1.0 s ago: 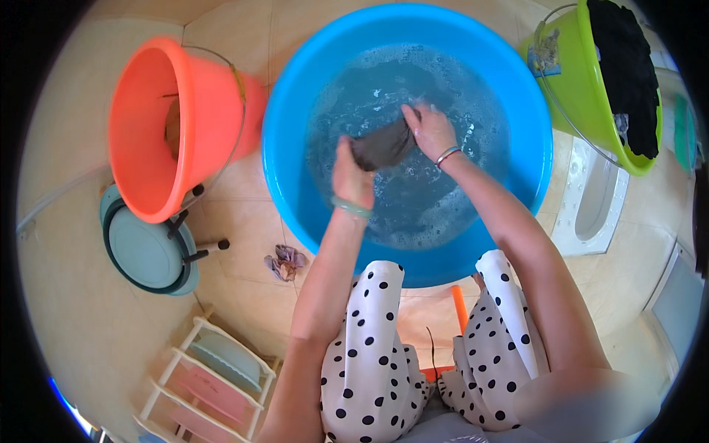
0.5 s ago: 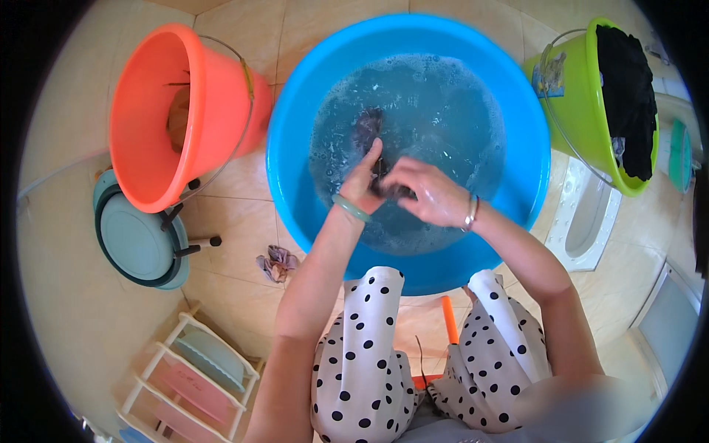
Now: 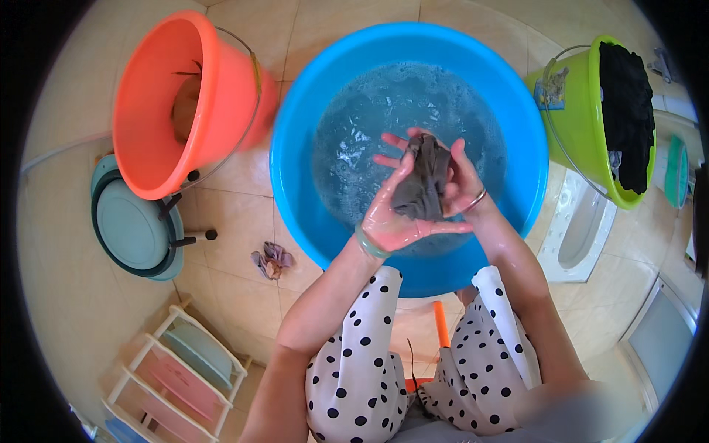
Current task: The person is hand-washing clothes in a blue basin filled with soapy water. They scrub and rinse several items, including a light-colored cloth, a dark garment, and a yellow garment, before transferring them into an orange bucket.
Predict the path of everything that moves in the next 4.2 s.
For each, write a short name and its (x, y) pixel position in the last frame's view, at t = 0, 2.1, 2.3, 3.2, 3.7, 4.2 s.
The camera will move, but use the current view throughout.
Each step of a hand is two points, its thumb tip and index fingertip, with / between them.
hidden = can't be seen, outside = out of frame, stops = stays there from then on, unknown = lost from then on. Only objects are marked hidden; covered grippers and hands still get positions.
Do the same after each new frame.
small dark gray-brown cloth: (422, 177) (192, 102) stops
lime green bucket of dark clothes: (596, 119) (596, 119) (596, 119) (596, 119) (605, 116) (597, 195)
left hand: (403, 157)/(448, 164) (256, 164)/(298, 153) (253, 172)/(288, 159) (330, 219)/(325, 196) (479, 218)/(464, 204) (489, 216)/(473, 203)
right hand: (443, 141)/(409, 135) (278, 129)/(292, 86) (277, 187)/(276, 150) (537, 189)/(536, 180) (607, 170)/(601, 169) (593, 248)/(596, 241)

